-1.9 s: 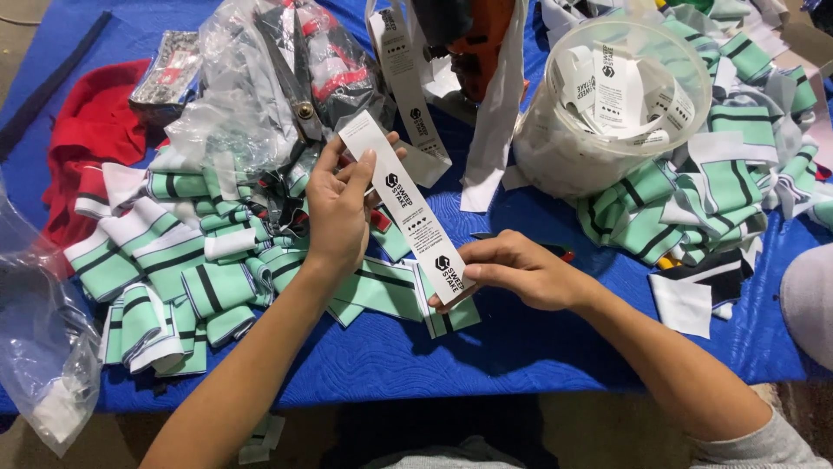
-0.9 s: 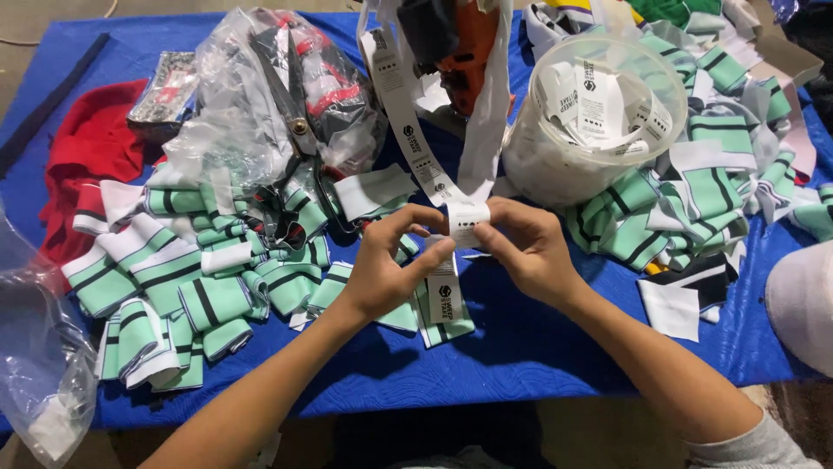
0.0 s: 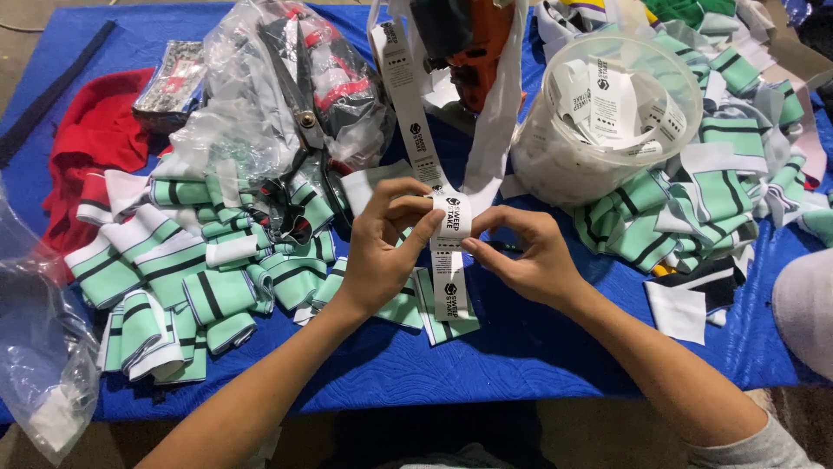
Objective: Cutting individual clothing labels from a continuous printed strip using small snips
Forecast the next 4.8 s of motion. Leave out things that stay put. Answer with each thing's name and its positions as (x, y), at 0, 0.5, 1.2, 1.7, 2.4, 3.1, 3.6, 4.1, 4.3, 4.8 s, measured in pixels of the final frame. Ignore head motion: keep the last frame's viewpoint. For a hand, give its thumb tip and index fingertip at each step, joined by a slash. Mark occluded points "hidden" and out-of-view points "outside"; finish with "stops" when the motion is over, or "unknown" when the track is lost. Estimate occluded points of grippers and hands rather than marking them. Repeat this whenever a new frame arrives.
long white printed label strip: (442, 202) (434, 194) (434, 200) (433, 200) (435, 201) (434, 197) (440, 194) (418, 195) (422, 204) (440, 217)
small red and green snips: (508, 249) (508, 249) (508, 249) (508, 249) (508, 249) (508, 249) (511, 252) (514, 255) (512, 258) (532, 231)
left hand: (443, 217)/(431, 191) (458, 238)/(456, 225) (456, 245)/(464, 227) (452, 242)/(462, 222) (454, 241)/(464, 231) (467, 240)/(477, 235) (461, 240)/(467, 217) (419, 263)/(425, 257) (427, 308)/(436, 304) (433, 287)/(442, 285)
right hand: (466, 243)/(463, 238) (474, 237)/(486, 214) (478, 238)/(474, 231) (482, 241)/(474, 229) (479, 241)/(476, 233) (476, 239)/(480, 229) (479, 230)/(477, 231) (494, 268)/(495, 231) (511, 270)/(509, 244) (516, 255)/(518, 214)

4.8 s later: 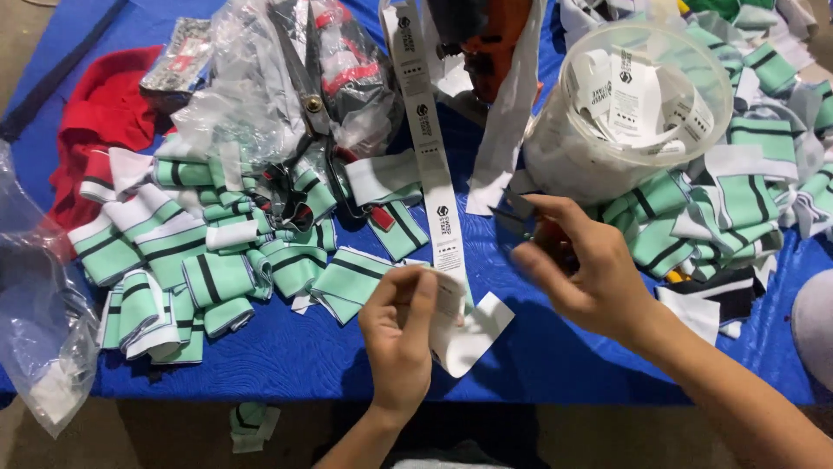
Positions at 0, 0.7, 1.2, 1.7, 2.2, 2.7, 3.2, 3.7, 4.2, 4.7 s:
long white printed label strip: (441, 208) (443, 221) (445, 223) (446, 225) (440, 217) stops
small red and green snips: (536, 228) (514, 290) (524, 280) (517, 288) (521, 280) (504, 274) (502, 275) (498, 275) (492, 278) (487, 280)
left hand: (430, 281)/(439, 279) (446, 302)/(449, 289) (460, 300)/(465, 292) (446, 296)/(451, 291) (456, 300)/(460, 290) (429, 291)/(435, 287) (431, 292)/(437, 287) (437, 294)/(441, 289) (454, 301)/(456, 296) (455, 300)/(458, 293)
right hand: (518, 253)/(523, 209) (474, 298)/(476, 302) (485, 281)/(484, 287) (476, 294)/(481, 297) (480, 282)/(482, 285) (506, 290)/(497, 239) (505, 289)/(495, 245) (501, 290)/(492, 247) (492, 296)/(485, 255) (488, 300)/(486, 259)

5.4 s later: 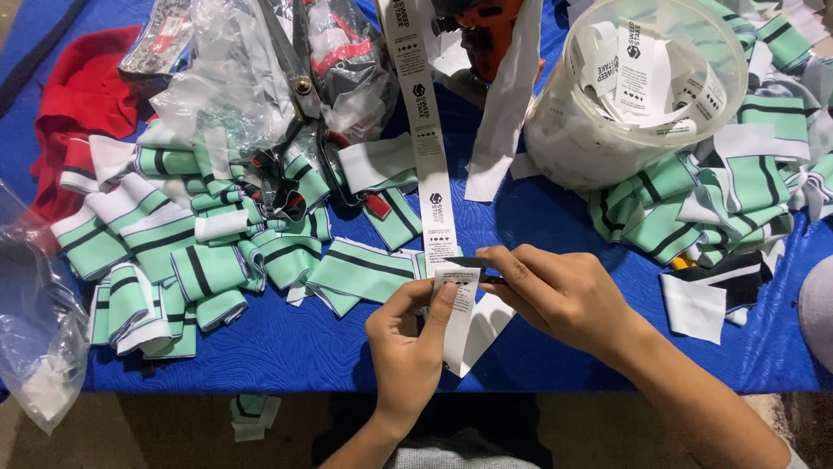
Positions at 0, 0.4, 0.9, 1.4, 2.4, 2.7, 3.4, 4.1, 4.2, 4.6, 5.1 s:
long white printed label strip: (436, 206) (434, 207) (435, 207) (433, 206) (422, 208) (433, 184) stops
single white clothing label: hidden hidden hidden hidden (499, 286) (552, 275) (492, 223) (515, 208) stops
small red and green snips: (482, 271) (477, 274) (476, 274) (471, 272) (536, 260) stops
left hand: (453, 290)/(456, 285) (454, 290)/(459, 287) (457, 291)/(464, 291) (457, 292)/(464, 292) (461, 298)/(459, 290) (479, 310)/(478, 273) (516, 200)/(504, 245) (507, 213)/(501, 207) (504, 215)/(505, 210) (504, 223)/(511, 215) (496, 221)/(495, 217)
right hand: (486, 284)/(485, 252) (488, 284)/(485, 255) (490, 285)/(484, 257) (491, 283)/(483, 256) (547, 212)/(547, 214) (588, 176)/(585, 195) (504, 223)/(513, 189) (554, 181)/(541, 182) (553, 178)/(542, 182) (574, 166)/(550, 176) (562, 195)/(548, 156)

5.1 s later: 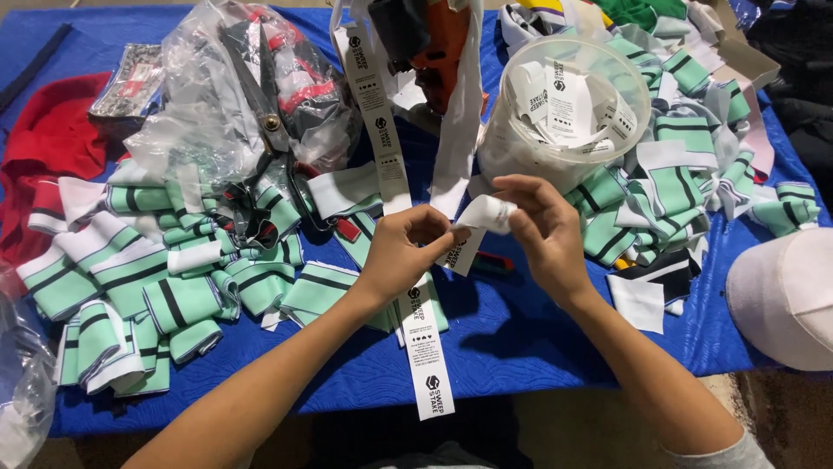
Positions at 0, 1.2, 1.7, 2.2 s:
single white clothing label: (479, 224) (473, 221) (608, 80) hidden
left hand: (459, 237)/(457, 233) (464, 226)/(459, 200) (457, 272)/(442, 220) (421, 291)/(420, 200)
right hand: (511, 209)/(498, 176) (479, 221)/(476, 217) (601, 70)/(617, 68) (619, 105)/(606, 105)

